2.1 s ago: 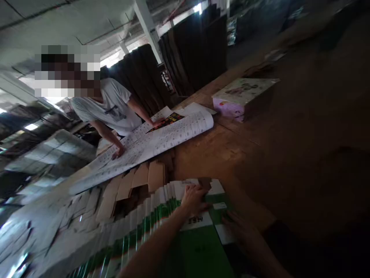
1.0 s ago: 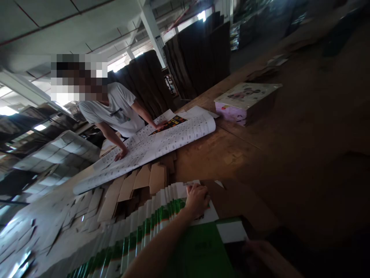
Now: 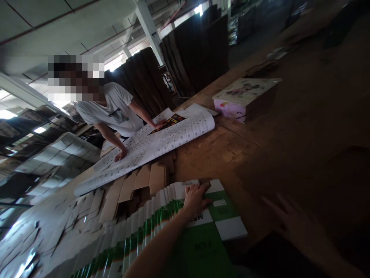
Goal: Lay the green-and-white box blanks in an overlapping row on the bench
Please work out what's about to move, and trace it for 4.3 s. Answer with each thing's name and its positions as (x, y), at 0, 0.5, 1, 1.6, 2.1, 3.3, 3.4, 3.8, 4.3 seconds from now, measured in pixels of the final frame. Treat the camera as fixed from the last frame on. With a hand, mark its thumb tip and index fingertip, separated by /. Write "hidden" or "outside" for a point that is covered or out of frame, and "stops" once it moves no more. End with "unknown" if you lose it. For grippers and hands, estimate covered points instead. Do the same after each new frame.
green-and-white box blank: hidden (243, 211) (218, 231) (211, 235) (214, 231) hidden hidden hidden hidden
left hand: (210, 199)/(208, 185) (200, 179)/(200, 175) (209, 193)/(210, 195) (215, 200)/(211, 192) (214, 198)/(212, 187) (215, 191)/(213, 188) (217, 198)/(213, 189) (216, 195)/(214, 190) (204, 172)/(201, 166)
right hand: (273, 220)/(261, 200) (257, 203)/(249, 187) (267, 224)/(267, 232) (242, 234)/(229, 221) (284, 216)/(267, 194) (245, 228)/(232, 216) (244, 231)/(230, 217) (288, 211)/(273, 190) (254, 196)/(246, 188)

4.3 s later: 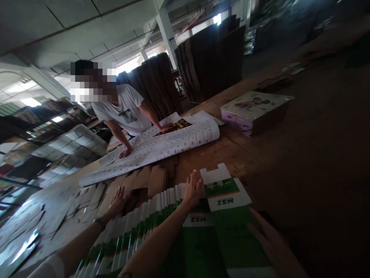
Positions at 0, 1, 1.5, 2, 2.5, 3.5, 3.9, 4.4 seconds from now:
green-and-white box blank: (234, 222) (212, 237) (215, 236) hidden hidden hidden hidden hidden
green-and-white box blank: hidden hidden (264, 197) (217, 231) (217, 235) (219, 237) (221, 236) (225, 236)
left hand: (202, 182)/(201, 175) (216, 205)/(214, 194) (215, 196)/(215, 199) (219, 195)/(221, 193) (218, 196)/(216, 192) (221, 205)/(218, 195) (223, 206)/(220, 192) (227, 200)/(221, 197)
right hand: (246, 217)/(242, 205) (246, 241)/(234, 225) (278, 216)/(267, 199) (243, 235)/(239, 243) (254, 229)/(244, 220) (250, 237)/(237, 226) (258, 236)/(245, 225) (290, 214)/(277, 197)

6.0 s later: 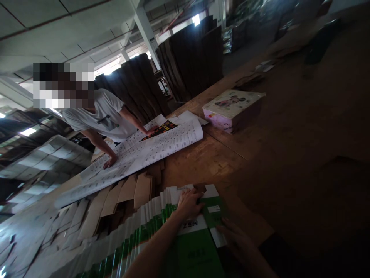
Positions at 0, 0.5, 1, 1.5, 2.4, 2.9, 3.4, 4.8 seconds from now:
green-and-white box blank: hidden hidden (241, 208) (212, 235) (215, 232) hidden hidden hidden
green-and-white box blank: hidden hidden hidden hidden hidden (236, 179) (233, 218) (231, 215)
left hand: (203, 204)/(204, 196) (204, 204)/(205, 190) (199, 184)/(202, 182) (208, 195)/(209, 197) (214, 201)/(212, 190) unknown
right hand: (229, 240)/(216, 226) (250, 233)/(236, 211) (260, 206)/(250, 190) (258, 224)/(254, 229) (285, 221)/(265, 199) (266, 201)/(258, 180) (252, 224)/(248, 231) (301, 214)/(283, 194)

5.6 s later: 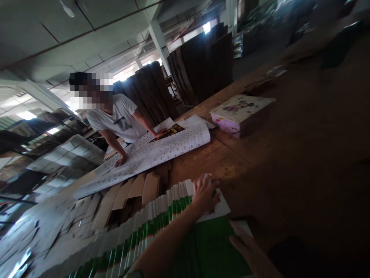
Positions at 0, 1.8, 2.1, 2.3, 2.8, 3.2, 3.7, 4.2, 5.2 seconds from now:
green-and-white box blank: hidden (226, 228) (222, 229) (218, 230) (220, 229) (223, 226) hidden hidden hidden
green-and-white box blank: hidden hidden hidden hidden hidden hidden (236, 206) (236, 223) (230, 226)
left hand: (215, 192)/(214, 182) (223, 190)/(222, 182) (221, 193)/(224, 196) (220, 186)/(222, 189) (226, 198)/(225, 192) (231, 207)/(228, 194) (226, 180)/(223, 167) (232, 192)/(233, 192) (234, 198)/(233, 187)
right hand: (233, 234)/(227, 228) (242, 230)/(233, 220) (275, 233)/(276, 241) (259, 231)/(250, 221) (263, 239)/(245, 219) (307, 219)/(289, 199) unknown

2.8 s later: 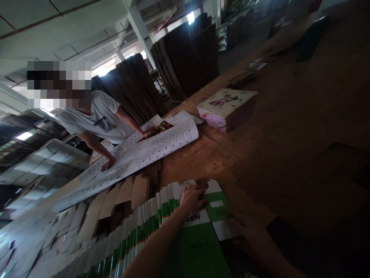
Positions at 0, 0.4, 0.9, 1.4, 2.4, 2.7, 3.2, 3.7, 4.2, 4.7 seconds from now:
green-and-white box blank: hidden hidden (216, 209) (217, 226) (212, 229) (213, 227) (213, 227) hidden hidden hidden
green-and-white box blank: hidden hidden hidden hidden hidden hidden (259, 199) (223, 218) (219, 224) (222, 221)
left hand: (207, 200)/(207, 193) (213, 208)/(209, 195) (207, 181)/(203, 169) (213, 193)/(214, 192) (215, 198)/(214, 187) (218, 196)/(216, 184) (210, 175)/(210, 171) (217, 187)/(218, 189) (224, 193)/(221, 186) (224, 193)/(221, 188)
right hand: (242, 233)/(226, 217) (275, 208)/(261, 191) unknown

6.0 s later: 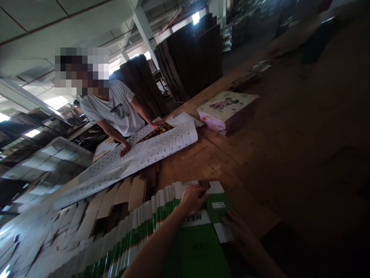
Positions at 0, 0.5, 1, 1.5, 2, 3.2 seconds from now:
green-and-white box blank: (203, 232) (206, 234) (210, 238) (210, 238) hidden hidden
green-and-white box blank: hidden hidden hidden (243, 214) (217, 232) (211, 236)
left hand: (208, 194)/(208, 192) (212, 205)/(209, 194) (214, 204)/(212, 191) (202, 176)/(203, 175) (213, 192)/(215, 195) (208, 181)/(209, 181)
right hand: (231, 236)/(221, 220) (234, 239)/(222, 222) (286, 224)/(270, 197) (258, 209)/(249, 195) unknown

